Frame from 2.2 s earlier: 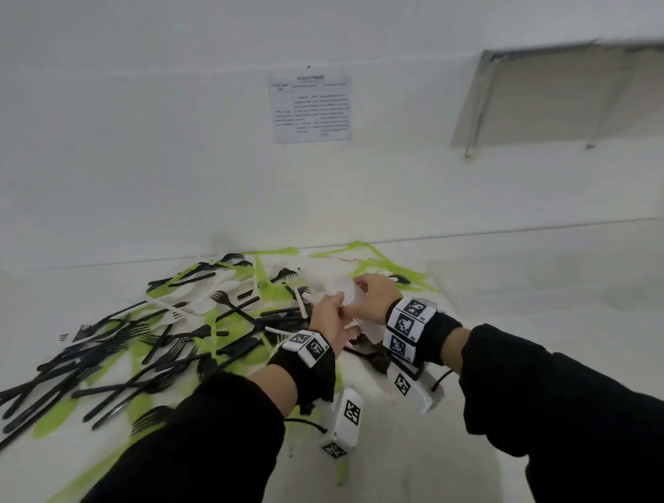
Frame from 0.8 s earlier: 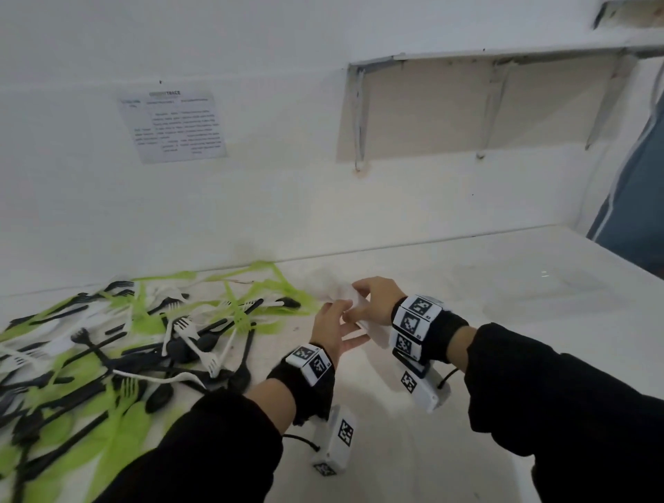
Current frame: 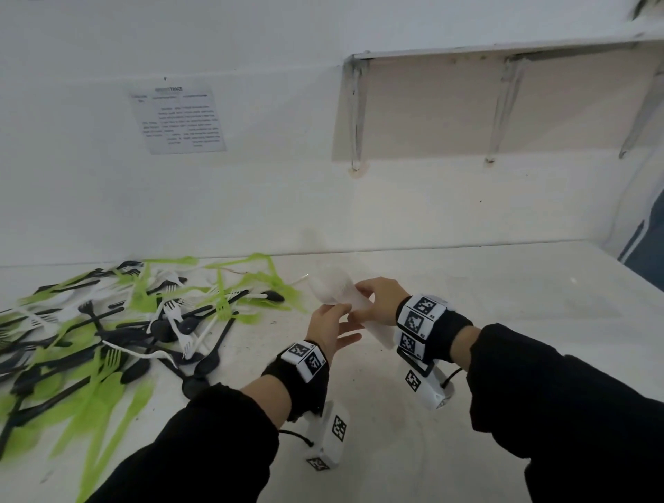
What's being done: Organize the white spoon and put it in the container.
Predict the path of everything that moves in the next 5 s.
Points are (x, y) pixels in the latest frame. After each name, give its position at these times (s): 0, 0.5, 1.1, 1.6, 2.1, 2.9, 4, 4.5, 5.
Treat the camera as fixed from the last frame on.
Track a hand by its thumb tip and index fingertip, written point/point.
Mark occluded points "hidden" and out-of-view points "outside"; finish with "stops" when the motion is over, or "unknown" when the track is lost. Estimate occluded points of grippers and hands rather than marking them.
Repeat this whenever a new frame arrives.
stack of white plastic spoons: (355, 301) (365, 264) (347, 303) (341, 303) (341, 302) (342, 301) (343, 304) stops
left hand: (348, 308)/(353, 304) (340, 298)/(306, 263) (346, 323)/(304, 276) (346, 325)/(307, 278) (345, 325)/(306, 278) (346, 325)/(306, 278) (337, 336)/(304, 277) (338, 328)/(304, 280) (301, 322)/(293, 298)
right hand: (347, 317)/(352, 303) (370, 281)/(369, 263) (361, 303)/(349, 285) (354, 291)/(347, 287) (355, 302)/(347, 288) (353, 295)/(353, 289) (360, 297)/(359, 293) (360, 313)/(354, 292) (313, 291)/(317, 290)

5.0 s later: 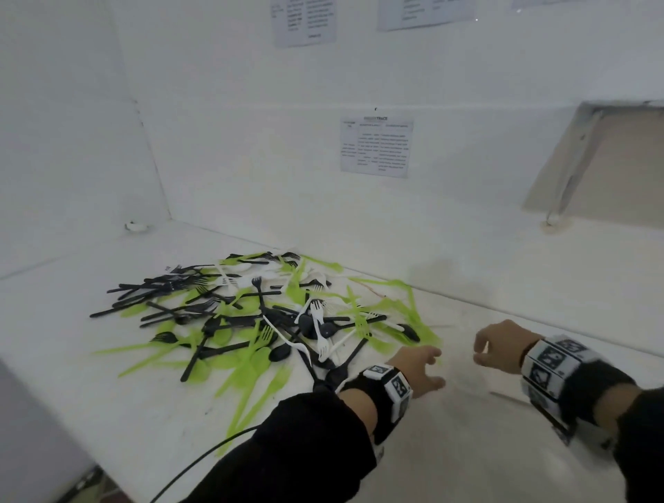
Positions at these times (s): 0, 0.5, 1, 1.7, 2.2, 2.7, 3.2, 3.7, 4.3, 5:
bunch of white plastic spoons: hidden hidden hidden hidden (253, 256) (254, 258) (239, 260) (244, 261) (217, 254) (240, 259)
left hand: (444, 377)/(437, 346) (259, 288)/(265, 282) (245, 269)/(252, 263) (254, 264)/(256, 265) (256, 260)/(250, 268) (255, 254)/(262, 254) (240, 257)/(247, 259) (241, 257)/(253, 255) (217, 260)/(227, 257) (238, 258)/(245, 261)
right hand: (467, 349)/(470, 349) (312, 298)/(314, 300) (278, 280)/(270, 283) (279, 276)/(281, 282) (264, 258)/(264, 263) (255, 257)/(259, 263) (240, 254)/(242, 265) (246, 258)/(245, 258) (262, 279)/(266, 276) (252, 242)/(253, 239)

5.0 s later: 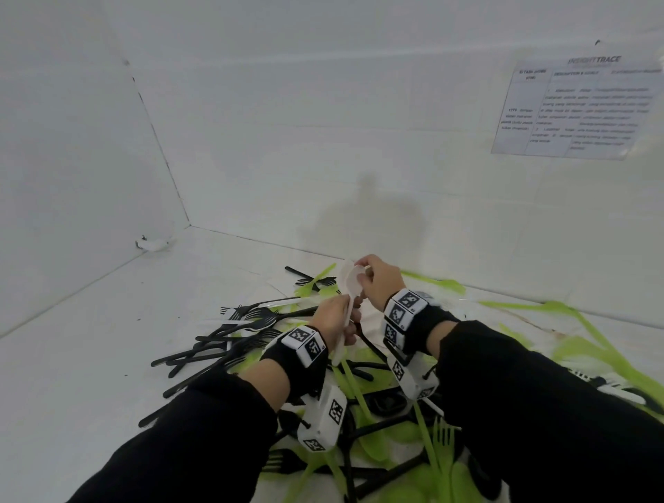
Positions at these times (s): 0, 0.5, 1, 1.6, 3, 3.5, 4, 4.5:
bunch of white plastic spoons: (348, 299) (295, 297) (311, 292) (336, 307) (349, 309) (358, 310) (347, 313) (336, 321)
left hand: (345, 299)/(361, 305) (296, 299)/(307, 297) (313, 294)/(325, 303) (335, 300)/(349, 308) (350, 299)/(359, 296) (363, 310)/(375, 308) (352, 309)/(362, 308) (335, 315)/(348, 314)
right hand: (361, 271)/(356, 264) (346, 332)/(352, 326) (376, 262)/(359, 259) (371, 274)/(372, 270) (364, 309)/(365, 317) (368, 319)/(367, 321) (370, 320)/(373, 343) (388, 321)/(394, 317)

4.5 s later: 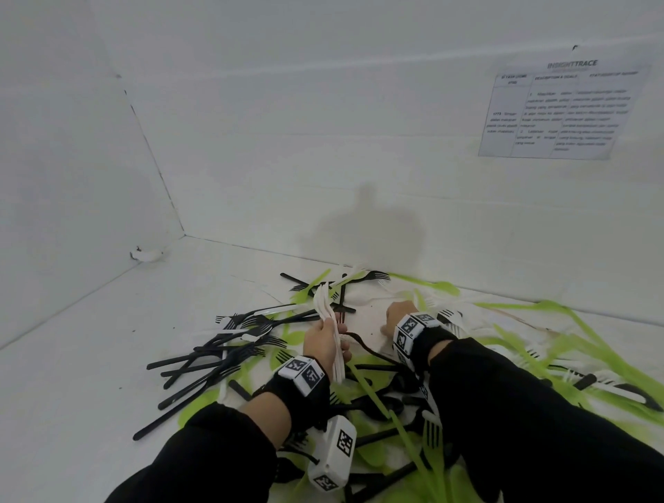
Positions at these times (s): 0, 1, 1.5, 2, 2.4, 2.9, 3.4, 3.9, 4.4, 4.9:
bunch of white plastic spoons: (331, 327) (328, 323) (330, 324) (335, 325) (344, 315) (342, 324) (337, 333) (327, 333) (288, 345) (286, 348)
white plastic spoon: hidden (365, 302) (373, 253) (381, 251) hidden hidden hidden hidden hidden hidden
left hand: (330, 321)/(342, 319) (326, 314)/(337, 313) (334, 313)/(342, 316) (332, 317)/(345, 316) (350, 318)/(358, 330) (343, 333)/(355, 333) (332, 333)/(345, 323) (322, 329)/(336, 320) (284, 334)/(295, 332) (282, 339)/(295, 341)
right hand: (383, 325)/(390, 321) (375, 304)/(378, 298) (374, 276)/(373, 285) (379, 260)/(375, 271) (357, 305)/(360, 322) (351, 322)/(356, 314) (334, 333)/(342, 325) (323, 334)/(327, 331) (310, 305)/(300, 293) (310, 316)/(313, 309)

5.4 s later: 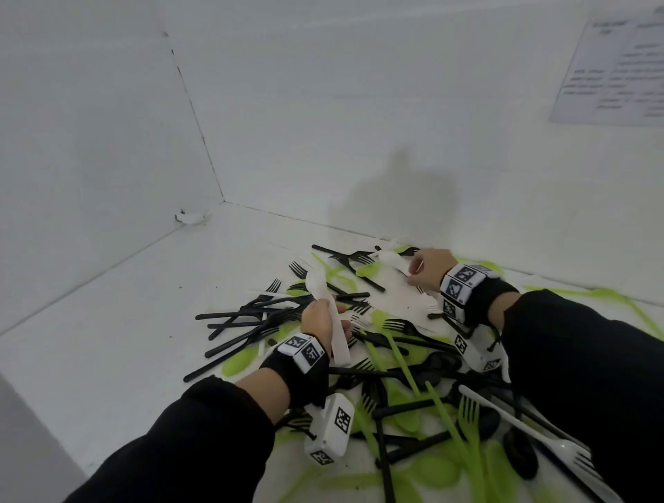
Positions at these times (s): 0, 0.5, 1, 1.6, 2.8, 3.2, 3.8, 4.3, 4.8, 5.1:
bunch of white plastic spoons: (331, 313) (380, 319) (400, 337) (412, 340) (434, 350) (433, 347) (435, 354) (415, 359) (353, 365) (361, 378)
white plastic spoon: (399, 263) (392, 291) (416, 334) hidden hidden hidden hidden hidden hidden hidden
left hand: (327, 304)/(339, 305) (379, 298)/(384, 301) (402, 322)/(411, 325) (410, 322)/(426, 328) (426, 328)/(442, 335) (417, 327)/(431, 336) (432, 333)/(442, 337) (417, 332)/(425, 340) (359, 344)/(368, 352) (368, 362)/(373, 371)
right hand: (406, 277)/(412, 272) (400, 302)/(401, 298) (407, 332)/(419, 333) (426, 332)/(436, 330) (434, 341)/(444, 338) (439, 341)/(452, 341) (436, 340)/(447, 337) (420, 359)/(415, 348) (504, 435)/(473, 396) (530, 484)/(469, 463)

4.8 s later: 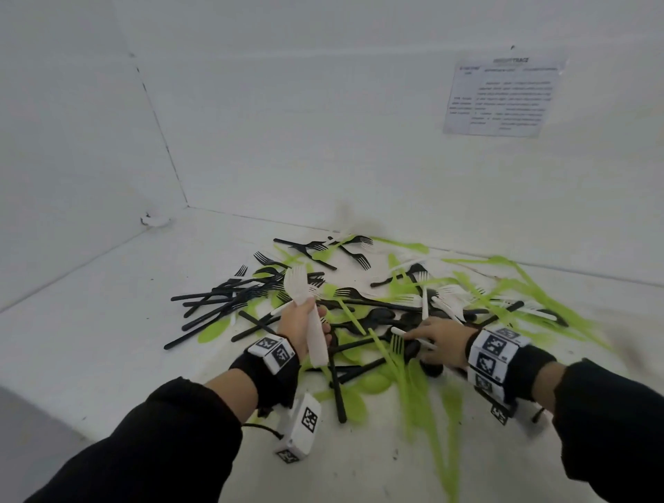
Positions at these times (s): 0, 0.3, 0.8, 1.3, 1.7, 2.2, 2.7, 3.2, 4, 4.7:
bunch of white plastic spoons: (309, 316) (316, 325) (341, 328) (361, 328) (436, 337) (556, 328) outside outside outside outside
left hand: (313, 298)/(320, 304) (320, 312)/(324, 316) (346, 310)/(351, 320) (367, 313)/(371, 323) (434, 324)/(450, 338) (545, 313)/(558, 320) outside outside/(626, 312) outside/(619, 317) outside/(636, 313)
right hand: (419, 351)/(400, 332) (434, 377)/(396, 374) (461, 392)/(428, 392) (455, 374)/(420, 353) (453, 322)/(447, 331) (550, 329)/(563, 340) outside outside outside outside

